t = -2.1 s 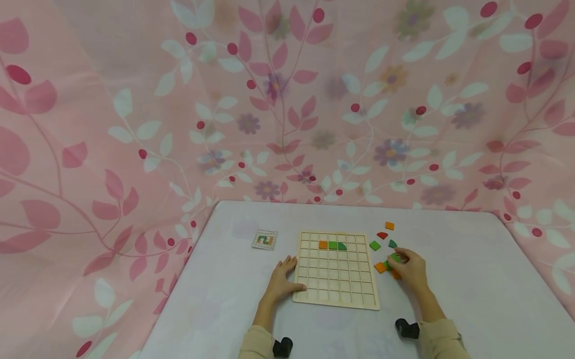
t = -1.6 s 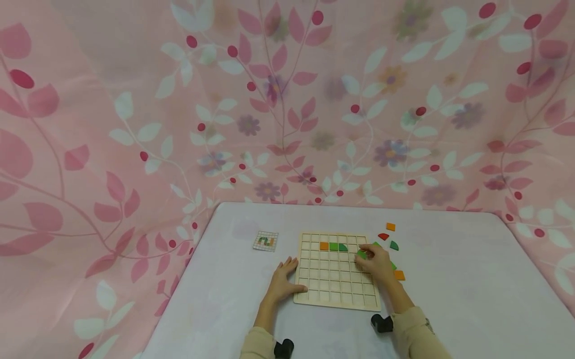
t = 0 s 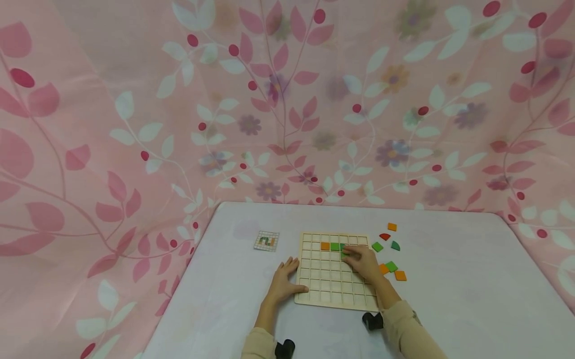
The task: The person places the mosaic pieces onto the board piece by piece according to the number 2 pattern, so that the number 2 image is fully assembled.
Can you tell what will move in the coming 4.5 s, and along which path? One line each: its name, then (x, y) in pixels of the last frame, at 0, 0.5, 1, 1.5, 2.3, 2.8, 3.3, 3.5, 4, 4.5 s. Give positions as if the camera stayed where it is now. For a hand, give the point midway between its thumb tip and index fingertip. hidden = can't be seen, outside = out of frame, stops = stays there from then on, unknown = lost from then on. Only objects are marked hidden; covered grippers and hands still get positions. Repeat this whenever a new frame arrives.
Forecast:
dark green quarter-circle tile: (396, 245) (395, 247) (391, 246) (391, 247) (393, 247) (387, 256) (349, 261) stops
right hand: (343, 255) (385, 247) (391, 248) (388, 246) (394, 248) (379, 254) (349, 263) stops

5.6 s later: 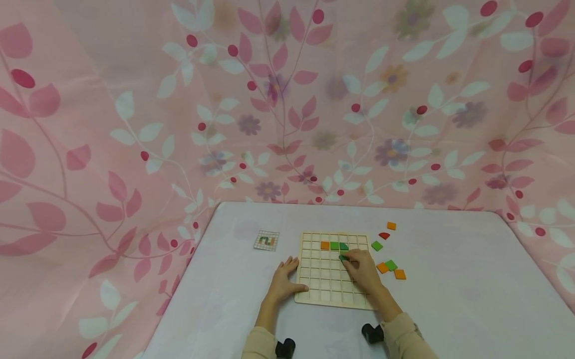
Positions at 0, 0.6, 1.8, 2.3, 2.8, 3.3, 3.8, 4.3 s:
right hand: (341, 260) (339, 258) (345, 263) (341, 260) (341, 262) (345, 262) (386, 260) (393, 262)

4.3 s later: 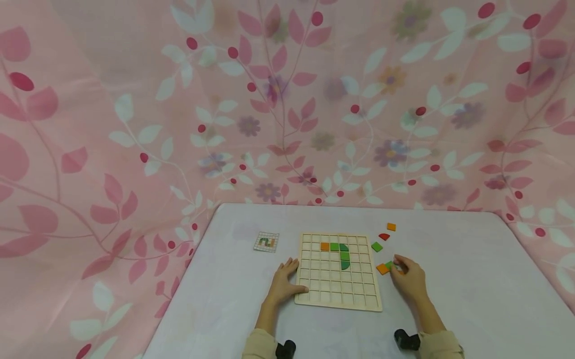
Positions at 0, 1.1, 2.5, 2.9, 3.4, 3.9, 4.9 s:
light green square tile: (390, 265) (388, 260) (331, 271) (332, 269) (334, 265) stops
right hand: (394, 263) (388, 264) (334, 267) (328, 271) (333, 268) stops

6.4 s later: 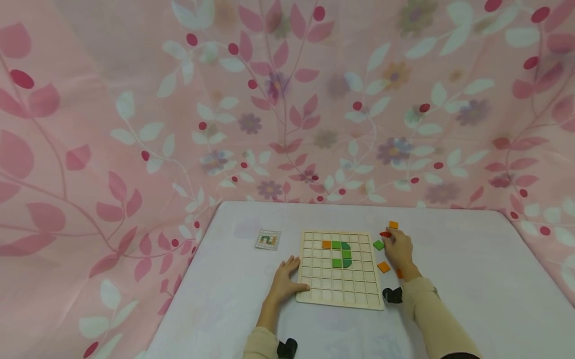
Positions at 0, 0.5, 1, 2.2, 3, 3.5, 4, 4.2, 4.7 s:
red quarter-circle tile: (385, 234) (389, 238) (389, 240) (332, 260) (326, 264) stops
right hand: (385, 235) (389, 238) (392, 240) (332, 263) (324, 266) (323, 266) (324, 263) stops

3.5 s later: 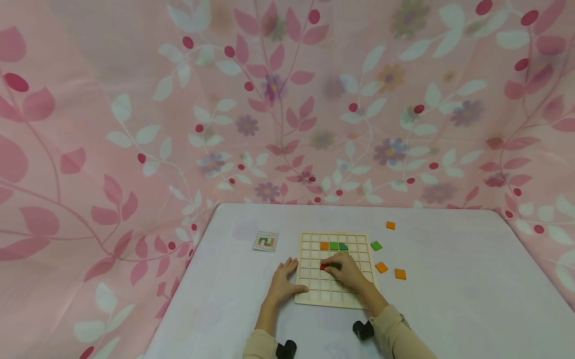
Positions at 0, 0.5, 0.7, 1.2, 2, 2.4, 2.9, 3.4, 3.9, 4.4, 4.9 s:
light green square tile: (376, 245) (376, 245) (376, 245) (376, 245) (376, 245) (377, 246) (378, 245) (365, 250) (332, 266) (324, 273) (324, 273)
right hand: (321, 267) (322, 264) (323, 264) (325, 261) (378, 245) (378, 245) (379, 246) (364, 253) (331, 270) (323, 275) (319, 275)

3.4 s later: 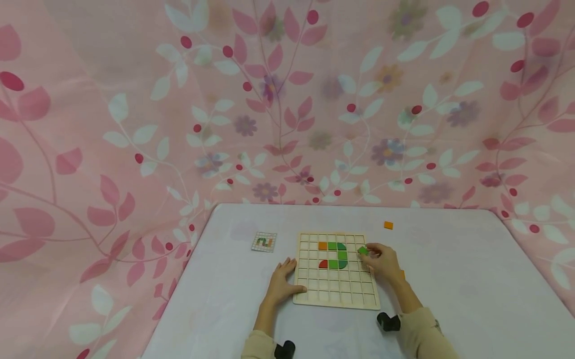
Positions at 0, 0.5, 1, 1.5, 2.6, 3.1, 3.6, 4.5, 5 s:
light green square tile: (363, 250) (330, 266) (323, 273) stops
right hand: (363, 253) (329, 270) (322, 275) (317, 275) (314, 275) (318, 272) (354, 263) (401, 272) (407, 274)

